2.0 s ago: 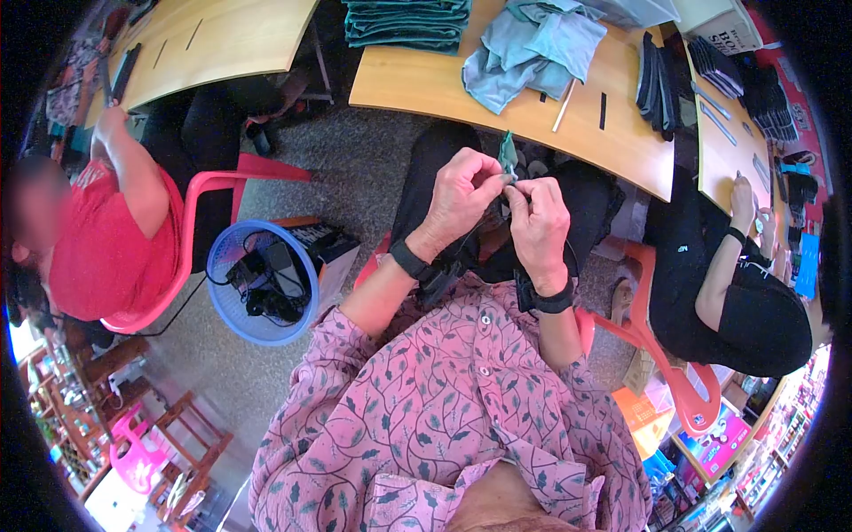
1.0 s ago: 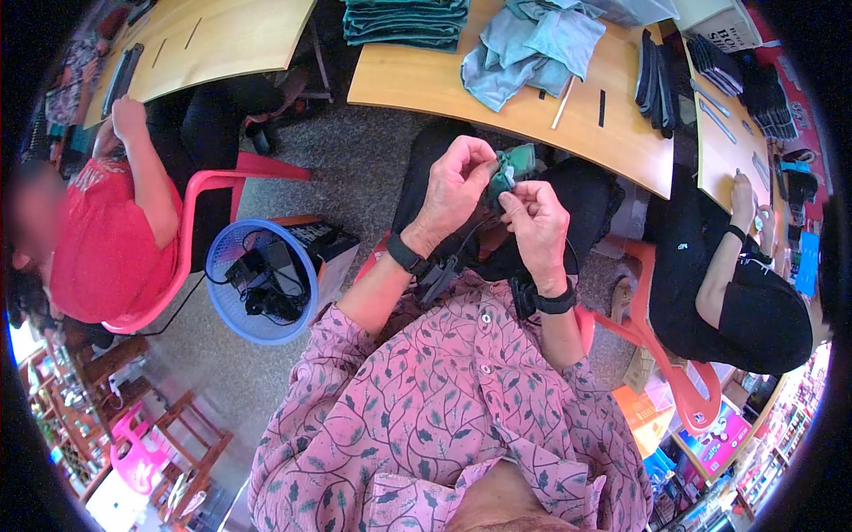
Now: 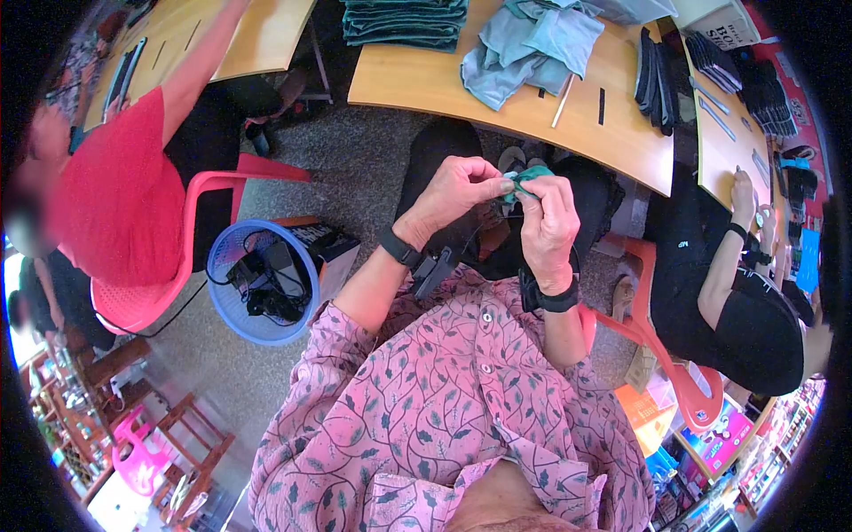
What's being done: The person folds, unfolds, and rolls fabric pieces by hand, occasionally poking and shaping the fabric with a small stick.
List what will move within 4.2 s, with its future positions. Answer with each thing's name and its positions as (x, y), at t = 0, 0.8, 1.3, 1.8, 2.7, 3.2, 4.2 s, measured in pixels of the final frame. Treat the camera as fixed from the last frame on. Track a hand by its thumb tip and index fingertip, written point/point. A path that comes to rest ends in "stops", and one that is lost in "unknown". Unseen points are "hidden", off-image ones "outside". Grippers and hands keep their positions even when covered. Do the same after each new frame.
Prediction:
green fabric piece: (527, 177) (527, 170) (533, 156) (533, 159) (513, 172) (518, 162) (522, 163)
left hand: (509, 186)/(503, 187) (496, 160)/(485, 168) (504, 167)/(498, 171) (506, 173)/(501, 171) (492, 159)/(483, 157) (499, 171)/(492, 162) (516, 182)/(500, 171)

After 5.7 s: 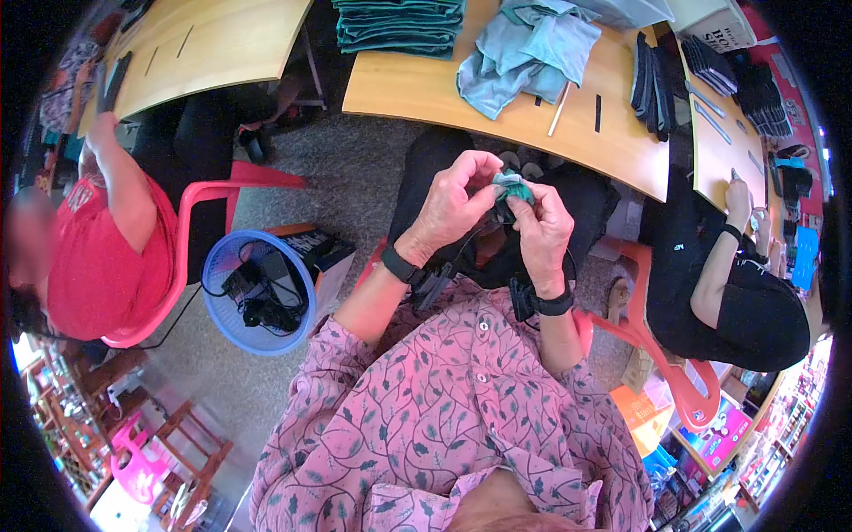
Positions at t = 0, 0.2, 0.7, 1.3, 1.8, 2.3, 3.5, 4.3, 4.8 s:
green fabric piece: (511, 188) (513, 197) (510, 204) (516, 197) (515, 200) (524, 196) (500, 187) (507, 205) (505, 199)
left hand: (500, 183)/(496, 170) (503, 188)/(504, 172) (497, 197)/(496, 188) (499, 197)/(514, 191) (500, 189)/(498, 189) (506, 187)/(516, 182) (490, 184)/(492, 176) (489, 181)/(491, 178) (481, 163)/(476, 165)
right hand: (512, 197)/(520, 186) (522, 195)/(527, 191) (515, 208)/(518, 203) (530, 187)/(533, 178) (529, 194)/(533, 185) (541, 189)/(540, 179) (517, 191)/(521, 170) (530, 184)/(521, 193) (516, 199)/(514, 203)

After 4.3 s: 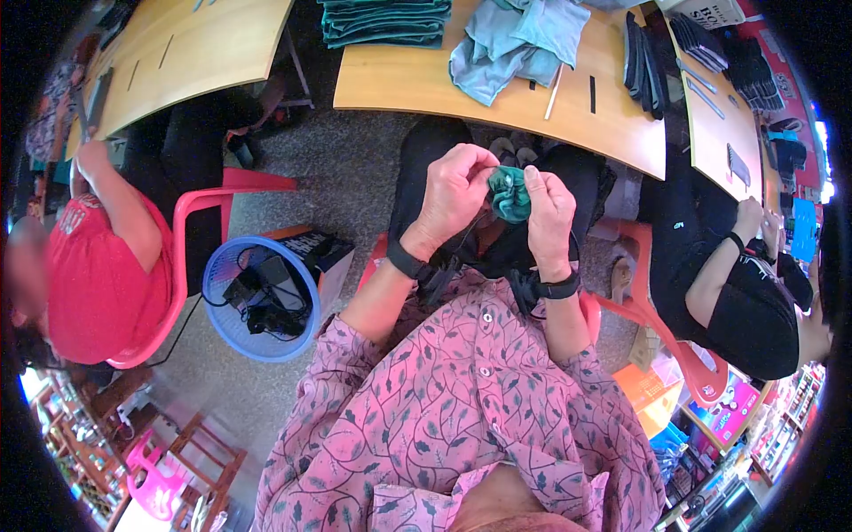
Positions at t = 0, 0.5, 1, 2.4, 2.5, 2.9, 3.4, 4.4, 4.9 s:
green fabric piece: (509, 193) (506, 187) (516, 206) (497, 193) (501, 193) (504, 199) (523, 187) (510, 189) (509, 175)
left hand: (489, 170)/(491, 166) (480, 151)/(475, 154) (514, 194)/(514, 184) (478, 178)/(489, 172) (480, 175)/(489, 172) (485, 180)/(496, 178) (511, 187)/(506, 189) (515, 196)/(508, 189) (481, 151)/(468, 151)
right hand: (531, 170)/(521, 180) (517, 186)/(515, 191) (521, 206)/(524, 201) (519, 206)/(517, 195) (524, 198)/(523, 186) (523, 187)/(524, 190) (544, 177)/(540, 177) (526, 179)/(522, 181) (542, 178)/(541, 178)

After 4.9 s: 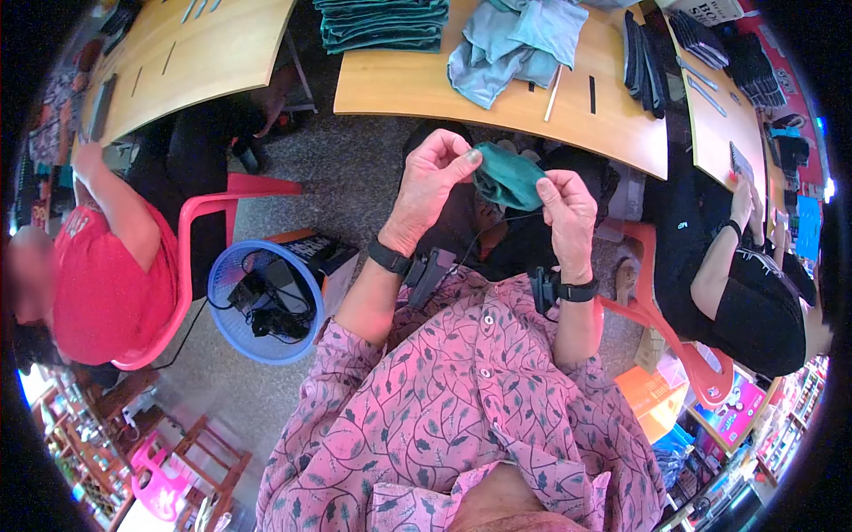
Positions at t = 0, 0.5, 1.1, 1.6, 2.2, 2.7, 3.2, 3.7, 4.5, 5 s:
green fabric piece: (509, 177) (481, 187) (494, 182) (515, 177) (512, 182) (504, 171) (507, 180) (509, 191) (489, 167) (493, 174)
left hand: (479, 154)/(466, 154) (477, 149)/(464, 154) (483, 157)/(474, 154) (506, 183)/(502, 174) (494, 171)/(494, 171) (484, 159)/(493, 160) (502, 171)/(499, 164) (508, 190)/(505, 183) (422, 136)/(434, 132) (434, 132)/(437, 125)
right hand: (541, 179)/(541, 180) (528, 179)/(535, 172) (511, 186)/(513, 191) (526, 183)/(525, 182) (532, 181)/(531, 175) (527, 187)/(532, 165) (522, 180)/(516, 185) (524, 182)/(520, 186) (552, 176)/(540, 179) (547, 184)/(544, 163)

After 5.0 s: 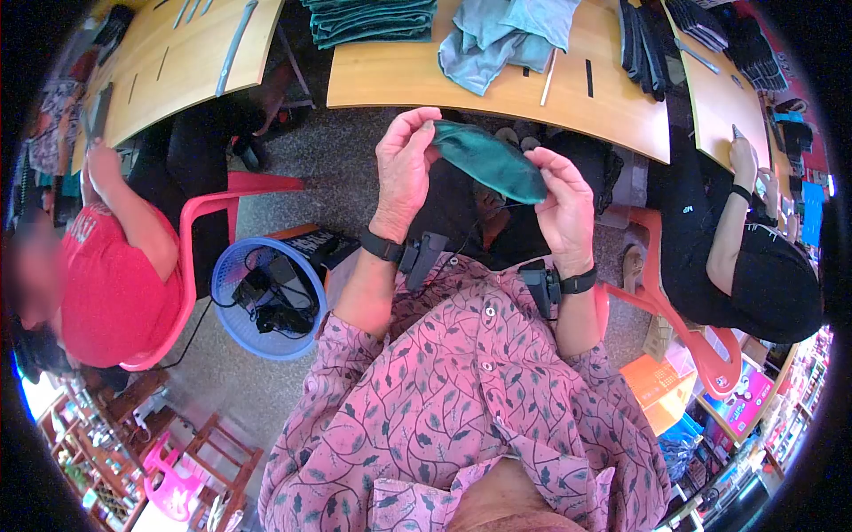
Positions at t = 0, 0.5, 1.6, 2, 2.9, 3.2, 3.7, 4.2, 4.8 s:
green fabric piece: (489, 161) (520, 183) (497, 179) (502, 175) (504, 174) (500, 197) (487, 171) (478, 168) (475, 167)
thin wooden stick: (549, 77) (549, 77) (549, 77) (549, 77) (549, 77) (549, 77) (551, 67) (561, 99) (517, 153)
left hand: (427, 121)/(430, 113) (445, 132)/(442, 130) (506, 175)/(504, 153) (515, 186)/(509, 164) (508, 186)/(499, 167) (514, 185)/(509, 159) (498, 174)/(495, 147) (459, 130)/(474, 132) (440, 118)/(465, 123)
right hand: (545, 168)/(541, 148) (546, 166)/(537, 171) (523, 191)/(531, 181) (527, 188)/(534, 186) (530, 183)/(541, 176) (542, 169)/(532, 176) (538, 94)/(543, 88) (573, 142)/(581, 127) (542, 187)/(530, 184)

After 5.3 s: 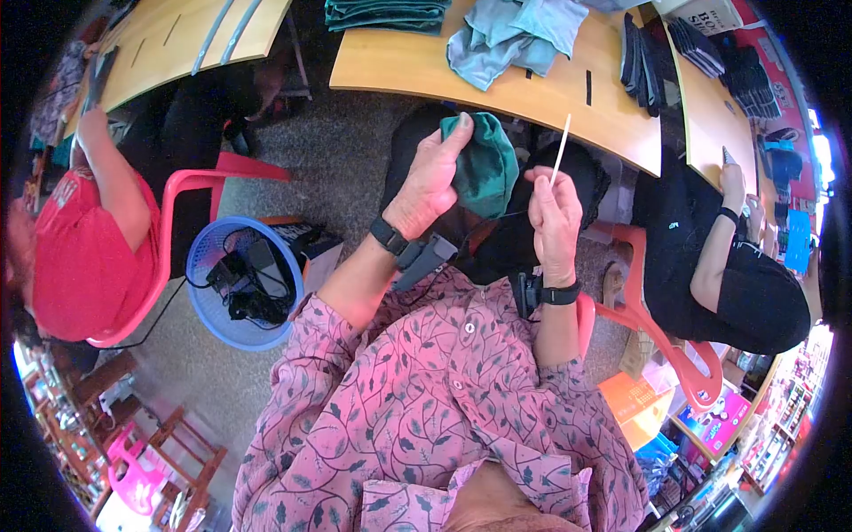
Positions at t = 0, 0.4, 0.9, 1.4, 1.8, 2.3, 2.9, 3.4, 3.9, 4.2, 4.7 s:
green fabric piece: (485, 164) (521, 184) (510, 186) (501, 176) (501, 176) (500, 172) (483, 149) (488, 145) (492, 139) (490, 145) (496, 149)
thin wooden stick: (560, 150) (588, 155) (570, 148) (569, 154) (566, 158) (554, 160) (516, 177) (516, 183) (521, 178) (516, 180) (530, 177)
left hand: (466, 116)/(485, 125) (510, 182)/(505, 167) (516, 179)/(516, 162) (504, 152)/(509, 141) (503, 152)/(509, 145) (499, 147)/(505, 142) (478, 130)/(480, 125) (490, 136)/(489, 130) (499, 146)/(493, 129) (501, 149)/(493, 131) (503, 160)/(503, 135)
right hand: (541, 177)/(535, 174) (561, 169)/(555, 170) (538, 172)/(531, 159) (525, 184)/(535, 165) (523, 187)/(532, 168) (530, 188)/(534, 172) (524, 206)/(523, 191) (522, 205)/(522, 189) (528, 203)/(531, 187) (527, 204)/(527, 188) (541, 202)/(546, 186)

